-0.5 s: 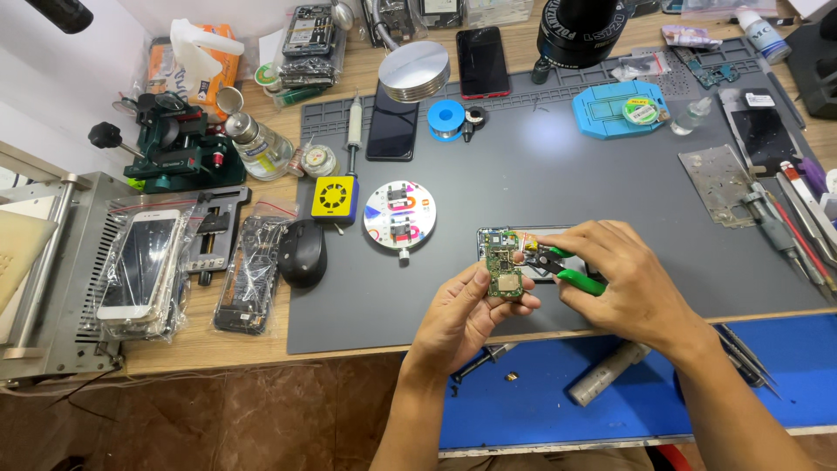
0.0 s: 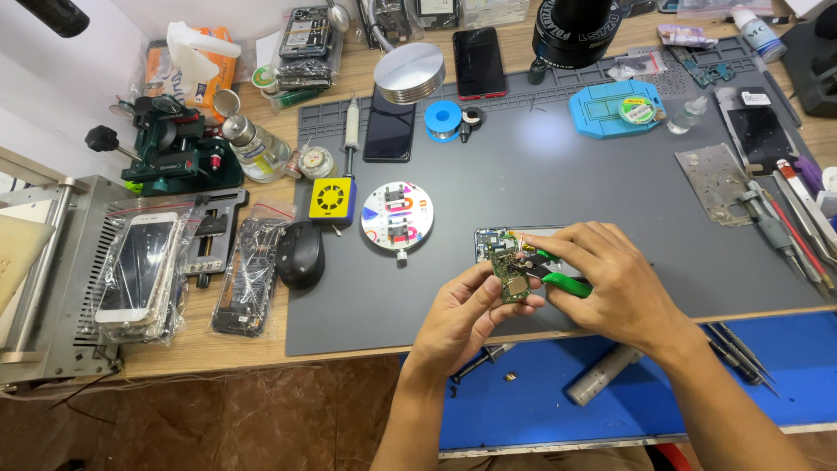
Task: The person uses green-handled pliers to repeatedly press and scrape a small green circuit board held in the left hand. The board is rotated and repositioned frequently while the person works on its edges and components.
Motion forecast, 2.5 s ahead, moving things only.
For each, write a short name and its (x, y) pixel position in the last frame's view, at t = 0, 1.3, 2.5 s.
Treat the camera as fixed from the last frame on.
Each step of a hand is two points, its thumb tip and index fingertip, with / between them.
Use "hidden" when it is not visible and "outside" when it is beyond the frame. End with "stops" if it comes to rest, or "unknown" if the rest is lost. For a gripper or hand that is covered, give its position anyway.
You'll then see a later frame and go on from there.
right hand: (552, 282)/(526, 236) (562, 283)/(559, 303) (561, 285)/(534, 255)

